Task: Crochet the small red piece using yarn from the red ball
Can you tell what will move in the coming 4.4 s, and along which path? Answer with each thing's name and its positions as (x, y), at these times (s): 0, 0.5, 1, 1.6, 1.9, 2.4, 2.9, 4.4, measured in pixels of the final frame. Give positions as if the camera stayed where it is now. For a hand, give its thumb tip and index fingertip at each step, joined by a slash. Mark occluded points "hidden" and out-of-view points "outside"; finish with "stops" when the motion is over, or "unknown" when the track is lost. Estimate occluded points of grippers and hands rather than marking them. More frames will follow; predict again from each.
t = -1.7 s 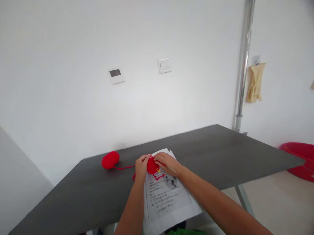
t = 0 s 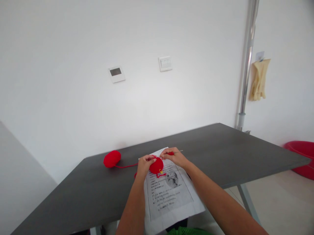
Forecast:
crochet hook with red grip: (170, 153) (170, 154) (168, 155) (166, 158) (166, 157) (165, 158) (170, 152) (169, 154)
left hand: (156, 159)/(156, 158) (156, 159)/(156, 158) (155, 158)/(155, 156) (154, 156)/(154, 152) (154, 156)/(153, 150) (154, 155)/(152, 150) (155, 158)/(156, 155) (156, 159)/(157, 154)

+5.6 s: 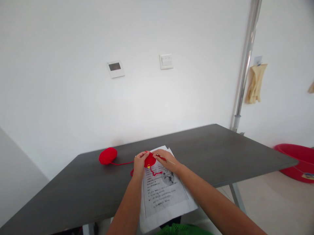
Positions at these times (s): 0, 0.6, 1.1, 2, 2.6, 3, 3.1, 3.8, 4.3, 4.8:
small red crochet piece: (150, 160) (150, 162) (151, 163) (150, 163) (147, 164) (146, 166) stops
crochet hook with red grip: (162, 158) (165, 153) (165, 155) (167, 152) stops
left hand: (150, 152)/(150, 152) (151, 156)/(152, 155) (155, 158)/(156, 154) (154, 158)/(153, 153) (152, 158)/(153, 154) (152, 161)/(153, 156) (151, 161)/(153, 157) stops
right hand: (155, 157)/(153, 159) (156, 154)/(154, 156) (155, 156)/(155, 157) (158, 153)/(156, 155) (158, 154)/(157, 155) stops

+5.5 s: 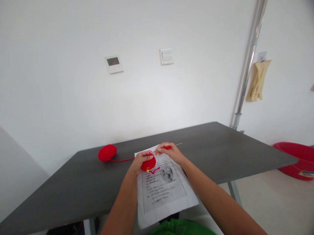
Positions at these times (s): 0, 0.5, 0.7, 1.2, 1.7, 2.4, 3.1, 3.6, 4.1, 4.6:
crochet hook with red grip: (168, 148) (165, 151) (165, 150) (167, 149) (168, 148) (167, 150) (164, 152) (163, 154) stops
left hand: (154, 157)/(153, 156) (155, 157)/(155, 151) (154, 156)/(155, 150) (152, 154)/(152, 152) (152, 155)/(152, 153) (153, 155)/(153, 152) (153, 153)/(152, 149) (150, 150)/(151, 151) (149, 148)/(151, 150) (152, 152)/(153, 148)
right hand: (159, 149)/(157, 151) (156, 153)/(156, 155) (157, 151)/(156, 153) (157, 150)/(157, 151) (158, 151)/(159, 151) (158, 152)/(159, 153) (156, 153)/(155, 153) stops

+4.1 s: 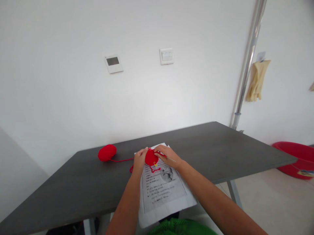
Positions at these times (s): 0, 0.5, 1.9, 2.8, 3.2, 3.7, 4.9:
crochet hook with red grip: (163, 155) (162, 155) (169, 147) (170, 146) (168, 147) (166, 150) (163, 154)
left hand: (149, 148)/(151, 150) (152, 152)/(153, 148) (155, 156)/(153, 154) (154, 157)/(154, 156) (153, 156)/(153, 154) (154, 158)/(153, 154) (150, 151)/(149, 151)
right hand: (156, 154)/(154, 154) (156, 155)/(154, 155) (160, 150)/(160, 151) (161, 149)/(161, 151) (159, 150)/(159, 151) (157, 153)/(155, 153) (155, 154)/(152, 155)

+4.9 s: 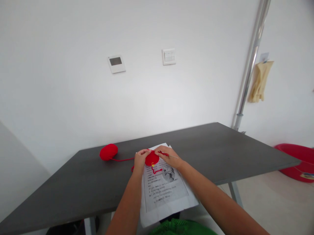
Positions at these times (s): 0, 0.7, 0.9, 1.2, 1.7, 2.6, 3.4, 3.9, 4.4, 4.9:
small red crochet piece: (152, 159) (152, 160) (152, 162) (152, 162) (149, 161) (146, 163) (147, 164) (146, 164) (145, 165) (150, 165)
crochet hook with red grip: (165, 154) (167, 149) (166, 151) (166, 152) (168, 148) stops
left hand: (152, 151)/(151, 151) (152, 152)/(154, 151) (156, 156)/(157, 151) (157, 157)/(158, 150) (154, 157)/(155, 151) (153, 159)/(154, 155) (153, 160)/(154, 156) (152, 159)/(155, 156) (151, 159)/(154, 156) (155, 160)/(155, 157)

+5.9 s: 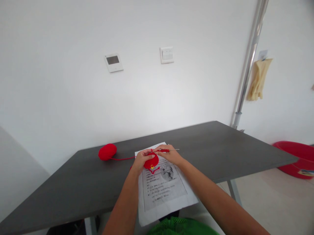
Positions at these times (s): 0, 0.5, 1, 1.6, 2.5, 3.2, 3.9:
crochet hook with red grip: (165, 151) (167, 147) (168, 146) (168, 148) (162, 151) (162, 155) (159, 159)
left hand: (155, 156)/(155, 151) (153, 153)/(152, 151) (152, 154)/(152, 152) (152, 154)/(152, 152) (152, 155)/(153, 153) (149, 148)/(151, 148) (149, 147)/(151, 148)

